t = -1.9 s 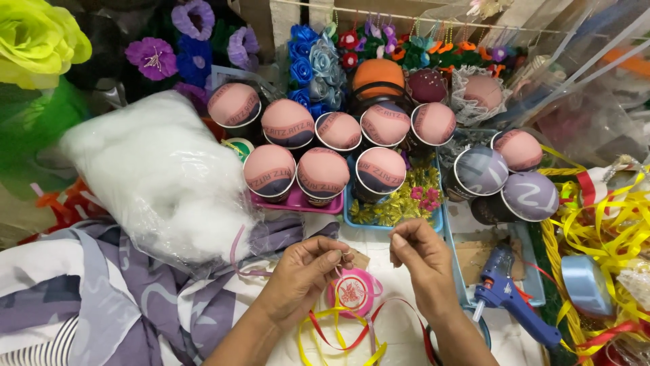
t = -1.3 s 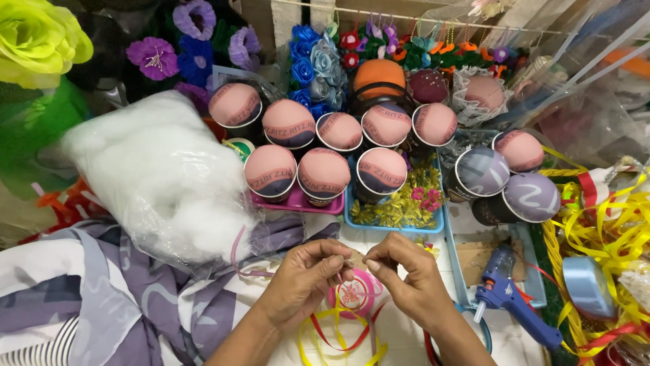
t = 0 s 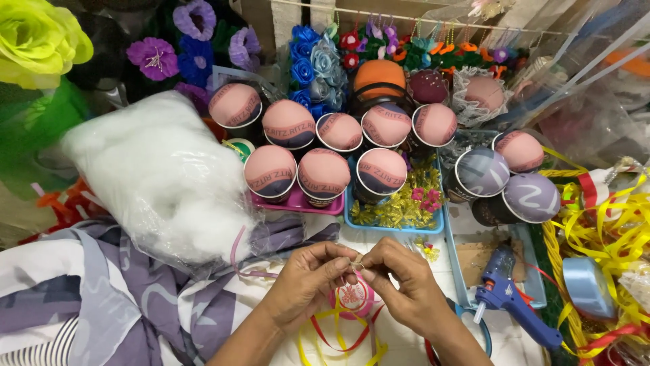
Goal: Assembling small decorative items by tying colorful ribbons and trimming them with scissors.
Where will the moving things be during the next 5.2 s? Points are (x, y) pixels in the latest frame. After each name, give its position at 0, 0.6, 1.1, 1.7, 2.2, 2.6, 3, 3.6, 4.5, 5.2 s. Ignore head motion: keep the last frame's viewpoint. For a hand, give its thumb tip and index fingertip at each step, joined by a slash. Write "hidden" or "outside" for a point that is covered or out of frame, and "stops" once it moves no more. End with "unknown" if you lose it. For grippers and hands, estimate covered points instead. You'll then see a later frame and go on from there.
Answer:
thin pink ribbon: (345, 272) (351, 274) (353, 276) (345, 280) (335, 279) (419, 306) (403, 344) (404, 287) (371, 322) (369, 332)
pink ribbon spool: (351, 296) (351, 296) (351, 296) (351, 296) (351, 296) (351, 296) (351, 296) (351, 296) (351, 296) (369, 324)
thin gold thread: (357, 265) (360, 264) (360, 263) (371, 255) (518, 314) hidden hidden hidden (533, 297) (515, 308)
left hand: (346, 263)/(353, 257) (353, 266)/(359, 262) (350, 263)/(355, 258) (353, 265)/(357, 261) (343, 254)/(348, 251) (393, 321)/(400, 279) (397, 331)/(418, 312) (383, 290)/(374, 274) (387, 332)/(399, 346) (366, 321)/(375, 334)
right hand: (362, 270)/(365, 275) (368, 266)/(360, 240) (367, 264)/(358, 235) (387, 257)/(380, 260) (626, 308)/(607, 313) (540, 321)/(527, 322) (526, 200)/(516, 211) (492, 210)/(482, 216) outside/(643, 289) (613, 284)/(602, 285)

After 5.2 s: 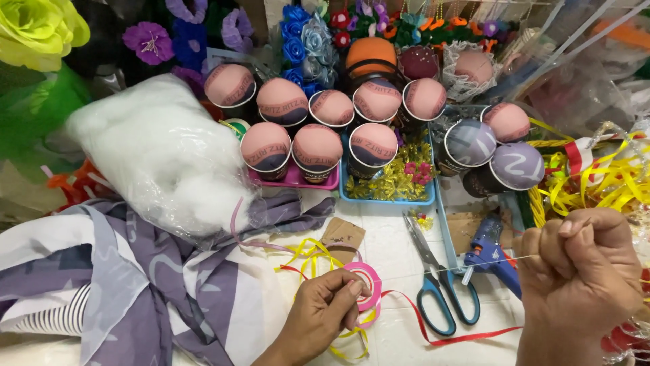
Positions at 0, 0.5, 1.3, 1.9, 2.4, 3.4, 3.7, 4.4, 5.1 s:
blue-handled scissors: (437, 272) (437, 272) (437, 272) (437, 272) (430, 260) (452, 272) (451, 273) (460, 295) (463, 302)
thin pink ribbon: (362, 295) (344, 256) (362, 309) (346, 304) (342, 302) (348, 302) (351, 301) (349, 301) (344, 301)
small gold tinsel flower: (420, 219) (420, 219) (420, 219) (420, 219) (420, 219) (420, 219) (420, 219) (429, 236) (419, 242)
thin gold thread: (493, 262) (409, 211) hidden hidden hidden hidden hidden hidden hidden
left hand: (358, 284)/(367, 297) (344, 244)/(357, 246) (362, 302)/(367, 304) (352, 272)/(353, 269) (347, 265)/(347, 262) stops
right hand: (577, 232)/(569, 234) (441, 207)/(432, 206) (371, 219)/(370, 216) (452, 302)/(453, 293) (445, 313)/(443, 277) (468, 324)/(477, 290) (456, 312)/(482, 294) (465, 337)/(500, 339) (475, 345)/(490, 331)

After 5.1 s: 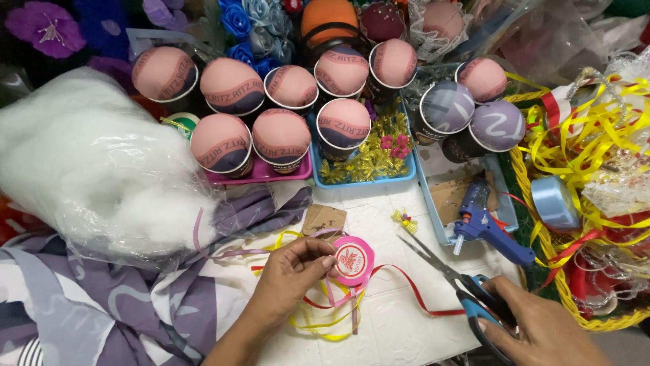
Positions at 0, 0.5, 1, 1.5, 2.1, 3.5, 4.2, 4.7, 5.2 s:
blue-handled scissors: (459, 285) (452, 265) (456, 263) (529, 264) (502, 263) (424, 246) (429, 235) stops
thin pink ribbon: (335, 292) (339, 299) (355, 280) (421, 241) (415, 232) (390, 274) (393, 283) (400, 293) (395, 296)
small gold tinsel flower: (404, 220) (390, 208) (395, 203) (400, 198) (382, 191) (393, 235) (408, 250) stops
left hand: (333, 261)/(333, 253) (338, 251)/(332, 247) (377, 214)/(380, 214) (406, 205)/(401, 195) (379, 198)/(383, 178) (368, 208)/(369, 220) (400, 238)/(399, 250) (369, 228)/(391, 230) (374, 215)/(382, 217)
right hand: (472, 317)/(483, 299) (463, 296)/(468, 283) (467, 295)/(469, 287) (529, 300)/(515, 279) (502, 301)/(496, 281) (444, 289)/(445, 260) (407, 255)/(397, 268) (408, 255)/(407, 273) (404, 251)/(407, 273)

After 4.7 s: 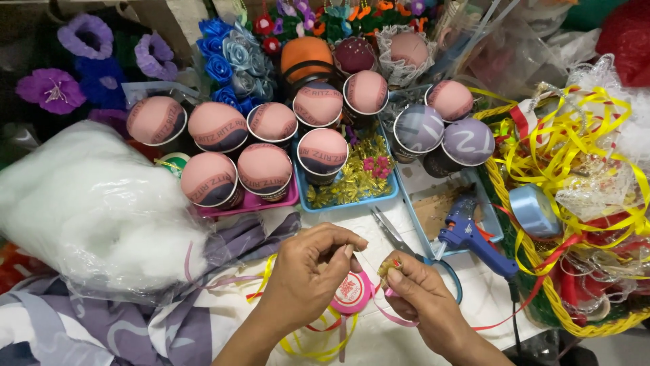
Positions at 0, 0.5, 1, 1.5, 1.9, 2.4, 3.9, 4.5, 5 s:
thin pink ribbon: (386, 310) (382, 313) (388, 323) (384, 320) (380, 314) (381, 303) (388, 303) (389, 289) (380, 288)
small gold tinsel flower: (390, 267) (387, 265) (372, 281) (368, 271) (343, 240) (274, 194) (378, 264) (375, 259) (363, 248)
left hand: (344, 249)/(365, 249) (345, 236)/(354, 237) (353, 275)/(385, 267) (358, 261)/(375, 263) (336, 232)/(347, 230) (263, 191)/(271, 184) (373, 254)/(384, 256) (370, 251)/(380, 253) (359, 240)/(363, 243)
right hand: (389, 272)/(390, 289) (385, 268)/(391, 290) (380, 286)/(374, 306) (377, 279)/(351, 261) (379, 278)/(364, 252) (399, 270)/(387, 238) (404, 269)/(401, 259) (389, 270)/(385, 280) (396, 275)/(390, 275)

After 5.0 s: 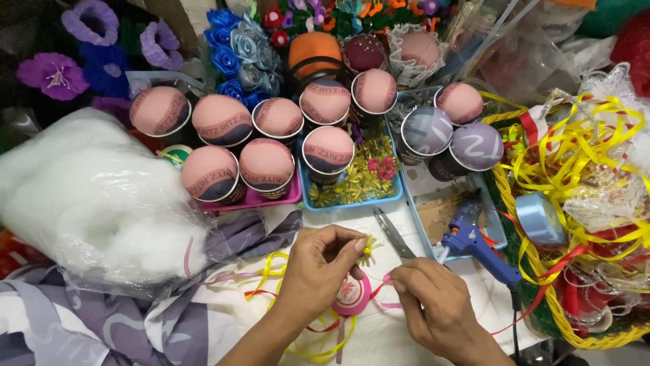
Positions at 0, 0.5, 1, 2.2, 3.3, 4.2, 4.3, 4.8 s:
thin pink ribbon: (383, 291) (383, 288) (386, 282) (401, 286) (392, 295) (386, 297) (383, 299) (377, 301)
small gold tinsel flower: (367, 249) (380, 258) (373, 255) (356, 230) (368, 232) stops
left hand: (363, 242)/(367, 244) (375, 254)/(378, 250) (369, 251)/(370, 241) (353, 227)/(351, 222) (352, 197)/(360, 187) (378, 277)/(381, 279) (379, 286)/(383, 281) (373, 286)/(376, 275)
right hand: (400, 278)/(394, 279) (397, 265)/(392, 269) (403, 264)/(396, 265) (418, 271)/(412, 271) (407, 290)/(403, 298) (401, 287)/(398, 294) (396, 288)/(391, 293) (386, 288)/(380, 287)

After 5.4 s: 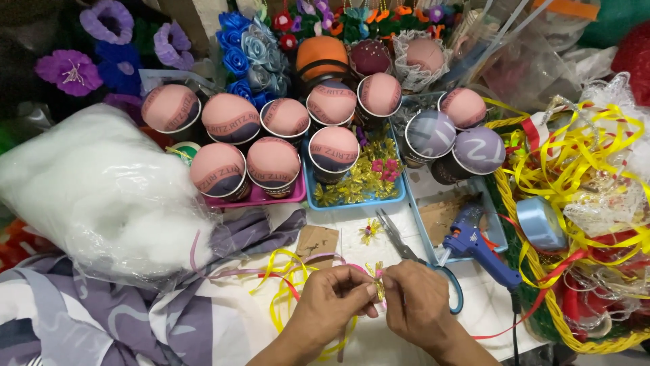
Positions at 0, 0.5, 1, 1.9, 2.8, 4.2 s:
thin pink ribbon: (379, 277) (375, 286) (380, 286) (372, 281) (324, 246) (323, 243)
left hand: (375, 286)/(376, 291) (374, 283)/(372, 286) (372, 286)/(367, 287) (348, 193)/(345, 187) (336, 248)/(337, 228) (311, 235)/(311, 231)
right hand: (389, 276)/(386, 281) (392, 283)/(382, 284) (391, 278)/(387, 282) (377, 282)/(374, 284) (333, 248)/(334, 253) (333, 246)/(338, 254)

